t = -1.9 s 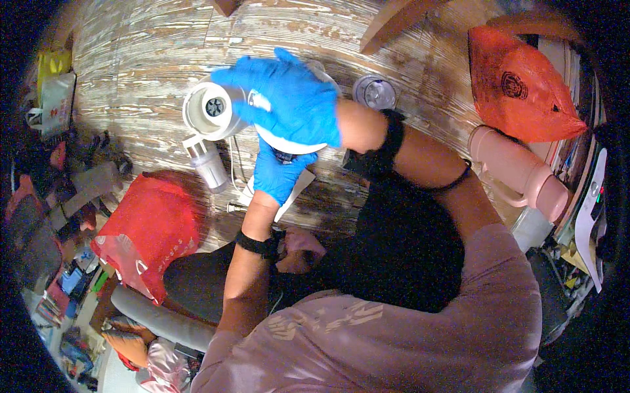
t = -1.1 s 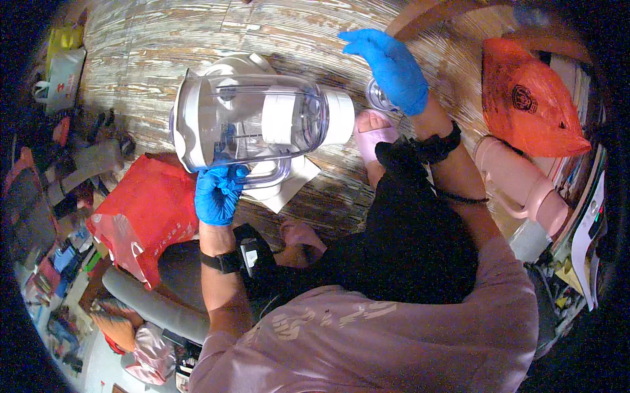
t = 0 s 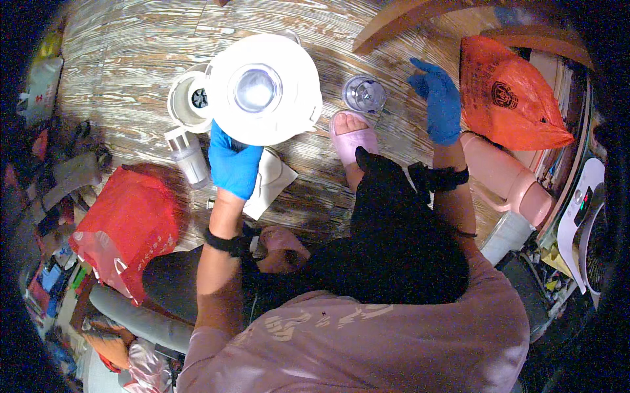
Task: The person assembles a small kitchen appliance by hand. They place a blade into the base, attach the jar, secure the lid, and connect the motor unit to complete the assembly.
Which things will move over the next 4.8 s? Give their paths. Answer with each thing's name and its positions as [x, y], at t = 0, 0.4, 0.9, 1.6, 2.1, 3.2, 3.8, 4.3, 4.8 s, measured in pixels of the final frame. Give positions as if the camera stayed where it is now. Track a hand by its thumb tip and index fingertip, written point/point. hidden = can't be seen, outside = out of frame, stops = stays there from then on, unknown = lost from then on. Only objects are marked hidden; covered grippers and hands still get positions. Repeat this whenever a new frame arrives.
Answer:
large clear blender jar with white lid: [264, 90] [277, 72] [247, 65] stops
small clear grinder cup with white base: [363, 95] [363, 95] [357, 97] [333, 142] [323, 151] [300, 132] [281, 186] [229, 170] [175, 118]
cylindrical filter insert: [187, 157] [187, 157] [187, 157] [191, 148] [152, 167] stops
white power cord with plug: [271, 172] [271, 172] [271, 172] [271, 172] [241, 182] [174, 178] [197, 185] [213, 187] [218, 200]
left hand: [264, 133]/[237, 105] [285, 110]/[257, 82] [294, 124]/[243, 93] [206, 165]/[184, 164] [246, 177]/[233, 174] [173, 177]/[181, 158] [179, 179]/[191, 170] [205, 171]/[201, 168] [220, 124]/[164, 102]
right hand: [420, 76]/[411, 63] [361, 109]/[373, 63] [345, 95]/[344, 77] [338, 135]/[328, 101] [322, 150]/[310, 123] [308, 143]/[289, 124] [295, 179]/[261, 162] [260, 167]/[220, 105] [195, 126]/[148, 93]

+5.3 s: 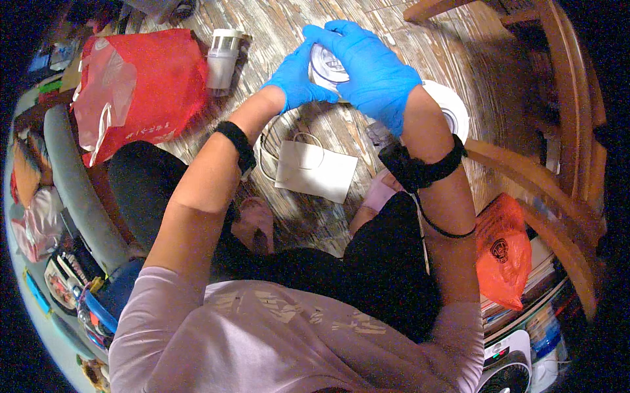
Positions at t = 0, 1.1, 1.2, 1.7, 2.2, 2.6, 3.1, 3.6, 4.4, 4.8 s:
small clear grinder cup with white base: [330, 66] [338, 61] [339, 60] [333, 61] [344, 59] stops
cylindrical filter insert: [223, 61] [223, 61] [223, 61] [223, 61] [223, 61] [224, 59] [231, 64] [432, 226] [431, 179] [451, 168]
left hand: [336, 97]/[325, 44] [338, 97]/[316, 29] [339, 97]/[320, 25] [343, 95]/[326, 27] [281, 79]/[262, 28] [238, 73]/[205, 61] [246, 82]/[212, 63] [389, 259]/[435, 191] [347, 96]/[310, 18] [350, 83]/[356, 26]
right hand: [325, 79]/[307, 32] [336, 72]/[339, 33] [339, 75]/[337, 31] [337, 80]/[345, 32] [360, 109]/[372, 38] [492, 160]/[535, 131] [453, 181]/[466, 143] [433, 213]/[451, 175] [453, 178]/[437, 172] [432, 200]/[427, 204]

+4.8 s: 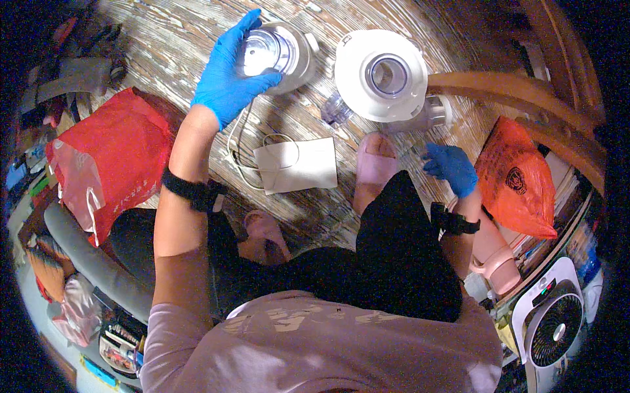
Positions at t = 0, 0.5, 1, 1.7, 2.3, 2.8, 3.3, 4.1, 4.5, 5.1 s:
large clear blender jar with white lid: [379, 77] [379, 77] [379, 77] [388, 70] [401, 28] [277, 26] [254, 35] [247, 43] [268, 40] [268, 48]
small clear grinder cup with white base: [262, 54] [266, 54] [230, 91] [310, 119] [304, 122] stops
left hand: [278, 73]/[257, 15] [277, 70]/[257, 11] [243, 105]/[197, 51] [322, 138]/[308, 102] [241, 70]/[230, 50] [244, 69]/[242, 48] [236, 62]/[243, 46] [223, 53]/[223, 36] [215, 94]/[209, 70] [215, 104]/[204, 76]
right hand: [424, 153]/[421, 158] [289, 171]/[278, 139] [341, 192]/[328, 165] [348, 122]/[332, 109] [426, 107]/[414, 93] [330, 97]/[324, 87] [319, 82]/[309, 75] [247, 122]/[252, 131] [243, 128]/[263, 129] [252, 132]/[262, 126]

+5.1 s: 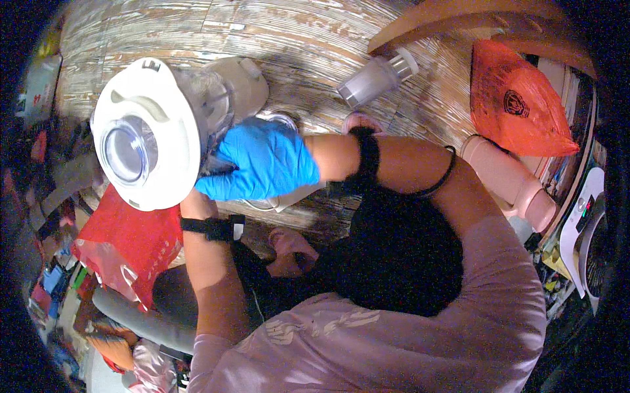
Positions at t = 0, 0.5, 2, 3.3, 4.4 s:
large clear blender jar with white lid: [162, 130] [232, 78] [267, 33] [258, 66] [180, 123]
left hand: [189, 159]/[171, 138] [216, 111]/[198, 84] [267, 98]/[193, 84] [259, 125]/[202, 100] [257, 128]/[193, 94]
right hand: [209, 183]/[224, 168] [286, 80]/[270, 61] [407, 79]/[399, 35] [321, 131]/[307, 84] [235, 76]/[178, 44]

